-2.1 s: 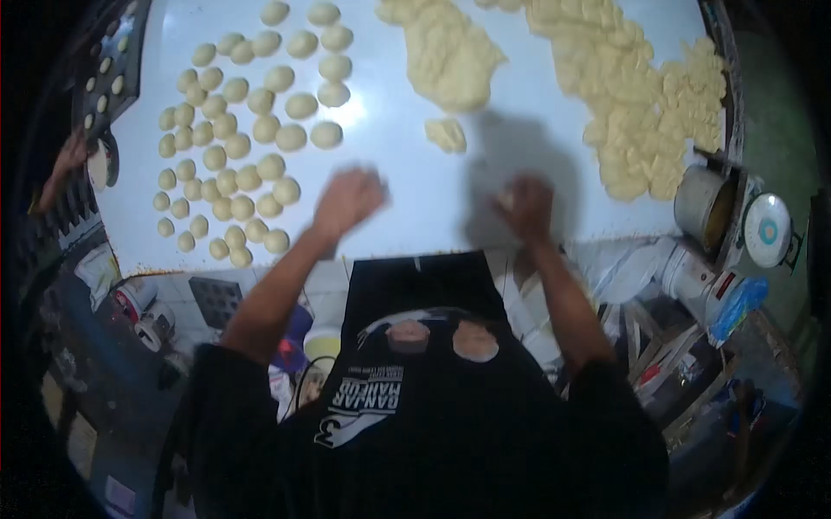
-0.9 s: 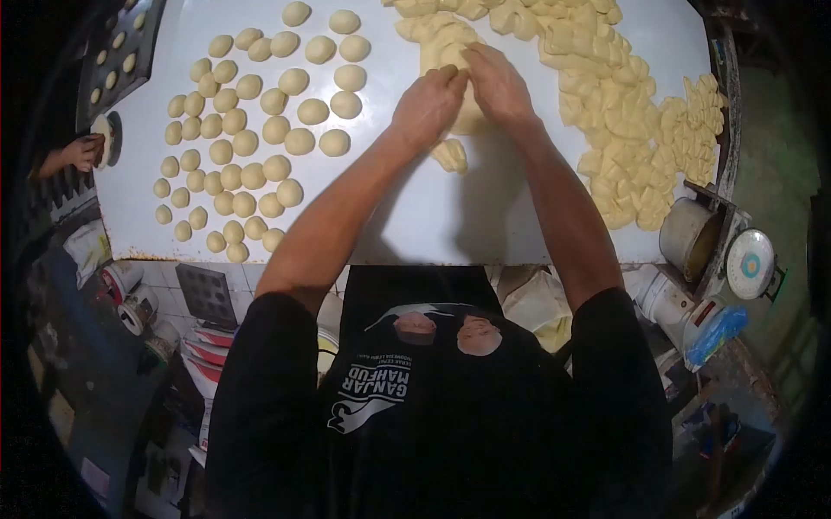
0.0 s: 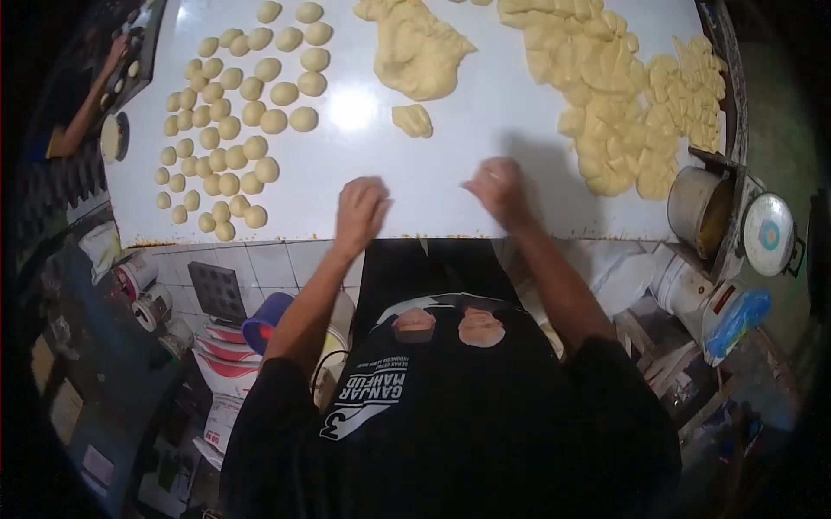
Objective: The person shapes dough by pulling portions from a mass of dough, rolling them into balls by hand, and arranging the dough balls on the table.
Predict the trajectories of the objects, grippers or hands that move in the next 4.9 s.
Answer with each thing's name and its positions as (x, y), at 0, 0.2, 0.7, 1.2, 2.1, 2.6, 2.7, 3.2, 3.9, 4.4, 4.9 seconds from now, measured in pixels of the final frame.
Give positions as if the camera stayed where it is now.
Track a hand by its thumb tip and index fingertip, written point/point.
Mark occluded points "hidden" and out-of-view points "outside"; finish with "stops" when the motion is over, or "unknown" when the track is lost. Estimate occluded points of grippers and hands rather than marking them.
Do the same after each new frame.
left hand: (393, 200)/(384, 194) (374, 147)/(363, 148) (350, 201)/(349, 179) outside (396, 198)/(384, 184) (342, 182)/(333, 179) (369, 149)/(358, 149) (363, 190)/(358, 184) (342, 185)/(335, 175) (188, 71)/(178, 61) outside
right hand: (462, 186)/(478, 177) (475, 140)/(488, 136) outside outside (445, 169)/(459, 155) (480, 177)/(497, 174) (471, 130)/(490, 133) (478, 195)/(491, 187) (501, 178)/(509, 148) (239, 28)/(240, 13) outside

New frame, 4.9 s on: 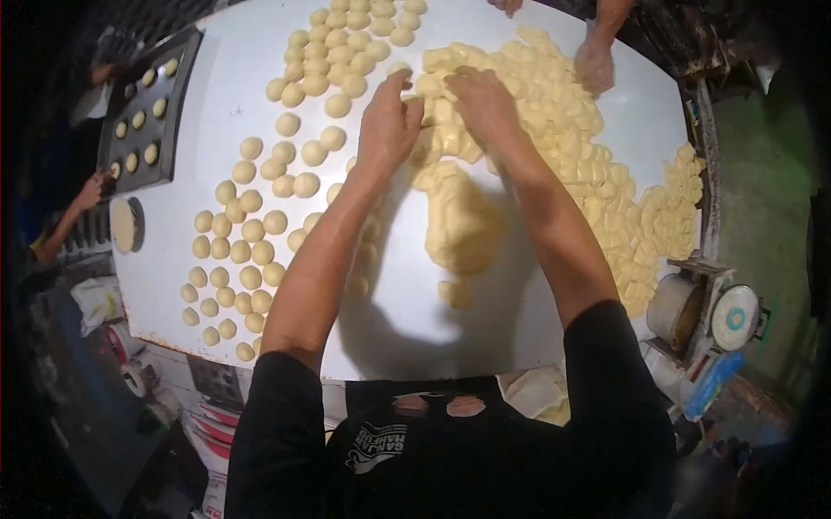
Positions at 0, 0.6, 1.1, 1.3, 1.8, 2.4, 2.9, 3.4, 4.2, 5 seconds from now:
curved dough piece: hidden (526, 307) (520, 290) stops
stretched dough piece: hidden hidden (571, 179) (436, 349) (401, 344) (435, 384) (368, 360) hidden hidden hidden
left hand: (420, 99)/(412, 74) (496, 94)/(486, 82) (557, 174)/(537, 155) (382, 361)/(377, 345) (386, 353)/(388, 332) (426, 388)/(425, 372) (370, 364)/(356, 353) (429, 334)/(421, 331) (409, 362)/(406, 357) (416, 366)/(419, 348)
right hand: (462, 89)/(457, 79) (554, 289)/(547, 285) (538, 299)/(546, 287) (535, 307)/(547, 296) (416, 353)/(412, 346) (519, 375)/(546, 350) (471, 379)/(478, 369) (443, 328)/(460, 324) (457, 361)/(467, 358) (393, 301)/(401, 289)

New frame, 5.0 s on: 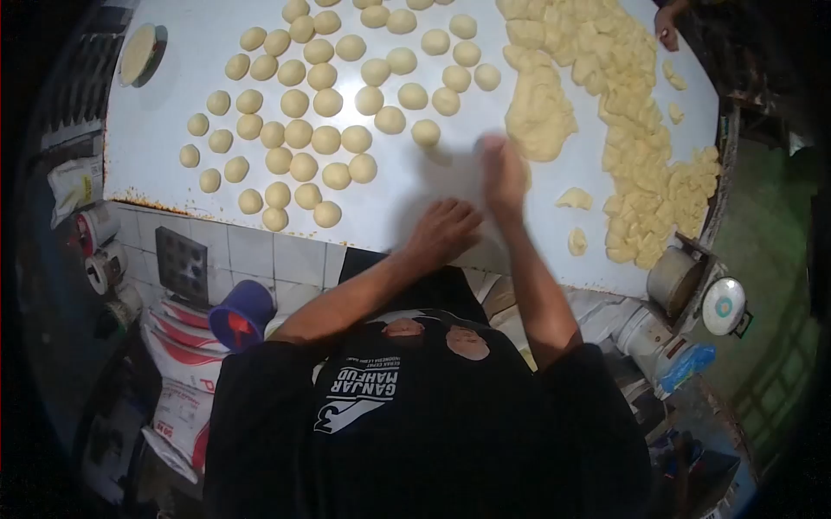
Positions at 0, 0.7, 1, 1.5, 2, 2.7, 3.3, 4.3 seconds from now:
left hand: (466, 242)/(479, 218) (400, 297)/(399, 277) (399, 278)/(400, 258) (537, 201)/(547, 187) (490, 227)/(481, 221) (470, 245)/(470, 240) (482, 222)/(477, 215) outside
right hand: (476, 153)/(483, 145) (451, 238)/(457, 227) (398, 178)/(417, 152) (574, 246)/(582, 249) (490, 230)/(502, 219) (476, 236)/(490, 226) (488, 224)/(502, 219) outside

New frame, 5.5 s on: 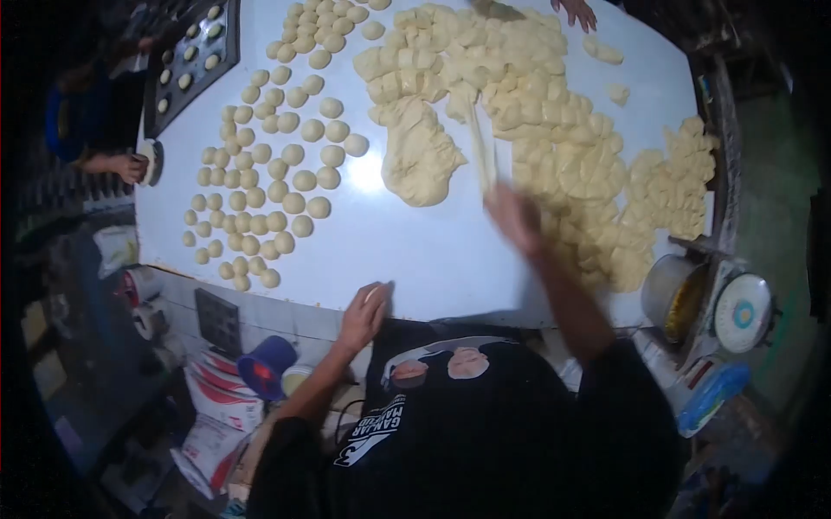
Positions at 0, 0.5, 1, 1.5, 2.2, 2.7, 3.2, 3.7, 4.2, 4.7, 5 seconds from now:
dough ball: hidden hidden hidden hidden (444, 232) (375, 272) (404, 182) hidden hidden hidden hidden
dough ball: hidden hidden hidden hidden hidden hidden hidden hidden hidden (287, 263) (144, 244)
left hand: (385, 304)/(388, 285) (385, 288)/(384, 279) (424, 250)/(415, 246) (396, 269)/(393, 263) (372, 276)/(373, 264) (299, 261)/(293, 249) (264, 158)/(264, 159) (378, 254)/(371, 246) (357, 272)/(351, 269) (289, 261)/(284, 252) (147, 235)/(139, 234)
right hand: (485, 202)/(494, 200) (447, 293)/(459, 286) (434, 233)/(447, 233) (454, 262)/(465, 255) (436, 235)/(446, 216) (370, 287)/(369, 276) (393, 180)/(398, 172) (391, 239)/(396, 239) (416, 261)/(424, 257) (245, 232)/(242, 201) (185, 198)/(177, 181)

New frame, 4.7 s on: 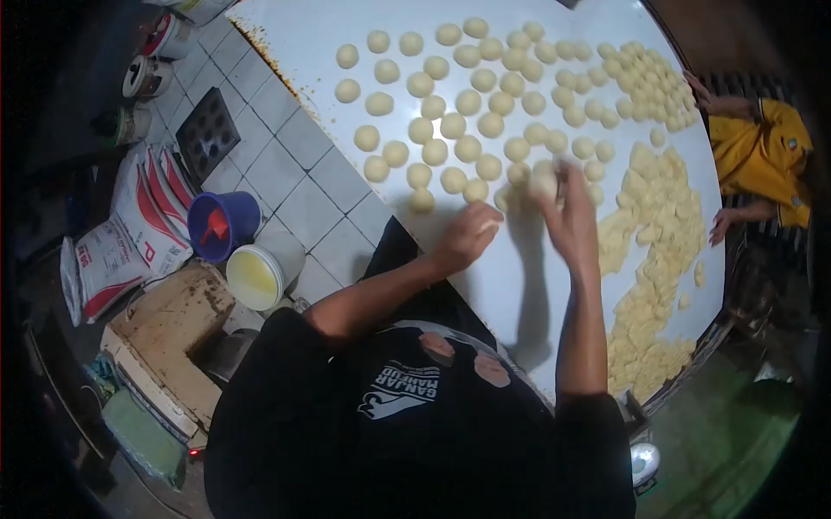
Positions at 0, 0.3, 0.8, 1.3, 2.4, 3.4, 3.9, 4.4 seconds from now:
dough ball: (488, 227) (353, 8) hidden hidden hidden hidden hidden hidden
left hand: (493, 228)/(498, 217) (381, 7)/outside (592, 172)/(590, 150) (664, 255)/(656, 243) (503, 305)/(508, 292) (518, 300)/(519, 292) (521, 264)/(523, 250) outside
right hand: (536, 190)/(556, 161) (432, 30)/(449, 9) (519, 290)/(526, 280) (650, 252)/(653, 253) (524, 329)/(533, 329) (532, 326)/(542, 327) (565, 291)/(570, 268) (458, 31)/(473, 22)

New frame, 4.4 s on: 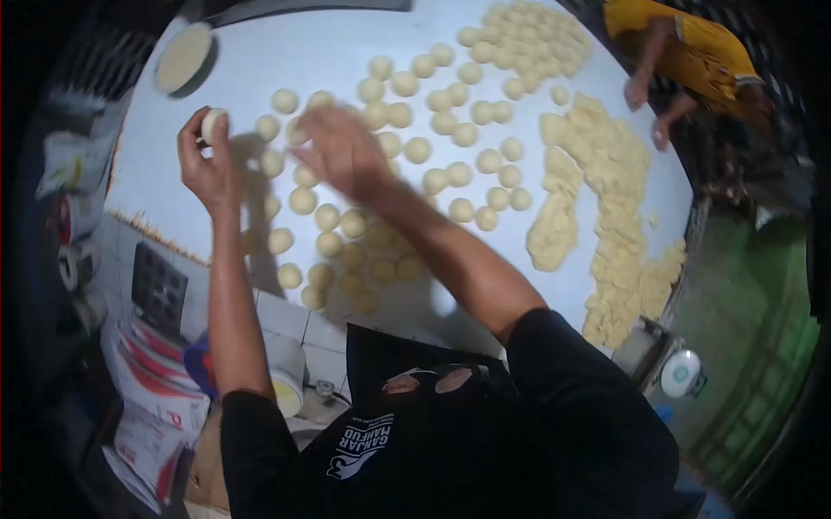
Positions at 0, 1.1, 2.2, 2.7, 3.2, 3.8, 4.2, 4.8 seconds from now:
stretched dough piece: hidden (620, 239) (468, 335) hidden hidden hidden hidden hidden
left hand: (229, 122)/(213, 110) (618, 243)/(620, 227) (472, 333)/(467, 314) (516, 305)/(513, 301) (485, 316)/(487, 310) (541, 277)/(541, 270) (487, 332)/(488, 325) (558, 276)/(559, 268)
right hand: (299, 154)/(306, 133) (597, 304)/(608, 286) (525, 344)/(537, 333) (529, 299)/(541, 297) (525, 322)/(531, 316) (500, 354)/(506, 349) (498, 331)/(507, 330) (569, 262)/(575, 257)

